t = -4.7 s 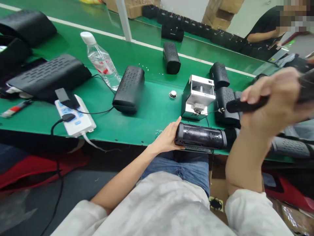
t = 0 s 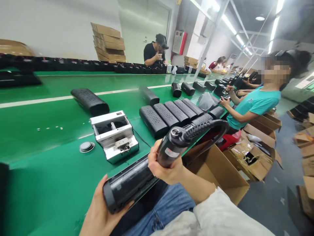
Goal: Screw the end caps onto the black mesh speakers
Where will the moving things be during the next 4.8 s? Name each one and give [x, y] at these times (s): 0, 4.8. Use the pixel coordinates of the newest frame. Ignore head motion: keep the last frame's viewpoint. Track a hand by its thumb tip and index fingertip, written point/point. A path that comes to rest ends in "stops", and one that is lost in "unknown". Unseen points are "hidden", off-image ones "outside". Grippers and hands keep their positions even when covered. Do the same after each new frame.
black electric screwdriver: [171, 147] [199, 142]
black mesh speaker: [132, 182] [184, 138]
right hand: [139, 178]/[151, 161] [197, 148]/[190, 146]

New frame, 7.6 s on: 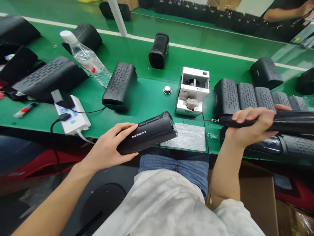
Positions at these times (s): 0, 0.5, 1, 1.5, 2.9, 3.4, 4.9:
black electric screwdriver: [272, 121] [275, 120] [280, 106] [288, 85] [242, 60] [205, 90] [205, 71]
black mesh speaker: [146, 134] [148, 133] [192, 130] [188, 140] stops
left hand: [136, 148]/[139, 126] [136, 147]/[140, 126] [171, 136]/[185, 124] [172, 148]/[180, 127] [176, 154]/[169, 121] [176, 155]/[169, 121] [176, 155]/[171, 124]
right hand: [264, 114]/[276, 108] [259, 110]/[266, 108] unknown

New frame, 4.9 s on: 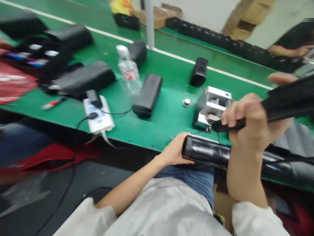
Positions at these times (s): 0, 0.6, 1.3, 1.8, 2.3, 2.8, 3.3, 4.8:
black electric screwdriver: [272, 108] [295, 90] hidden hidden [240, 113] [240, 117] [290, 107] hidden
right hand: [246, 105]/[268, 86] [263, 91]/[284, 83] unknown

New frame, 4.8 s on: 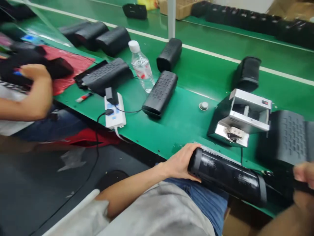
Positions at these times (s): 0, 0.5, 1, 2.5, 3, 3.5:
black mesh speaker: [227, 176] [224, 175] [220, 170] stops
left hand: [200, 185]/[202, 147] [200, 184]/[202, 146] [199, 178]/[201, 143] stops

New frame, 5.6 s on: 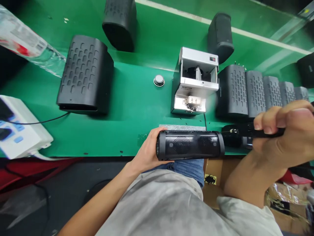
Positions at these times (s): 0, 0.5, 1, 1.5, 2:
black electric screwdriver: hidden [294, 126] hidden hidden outside

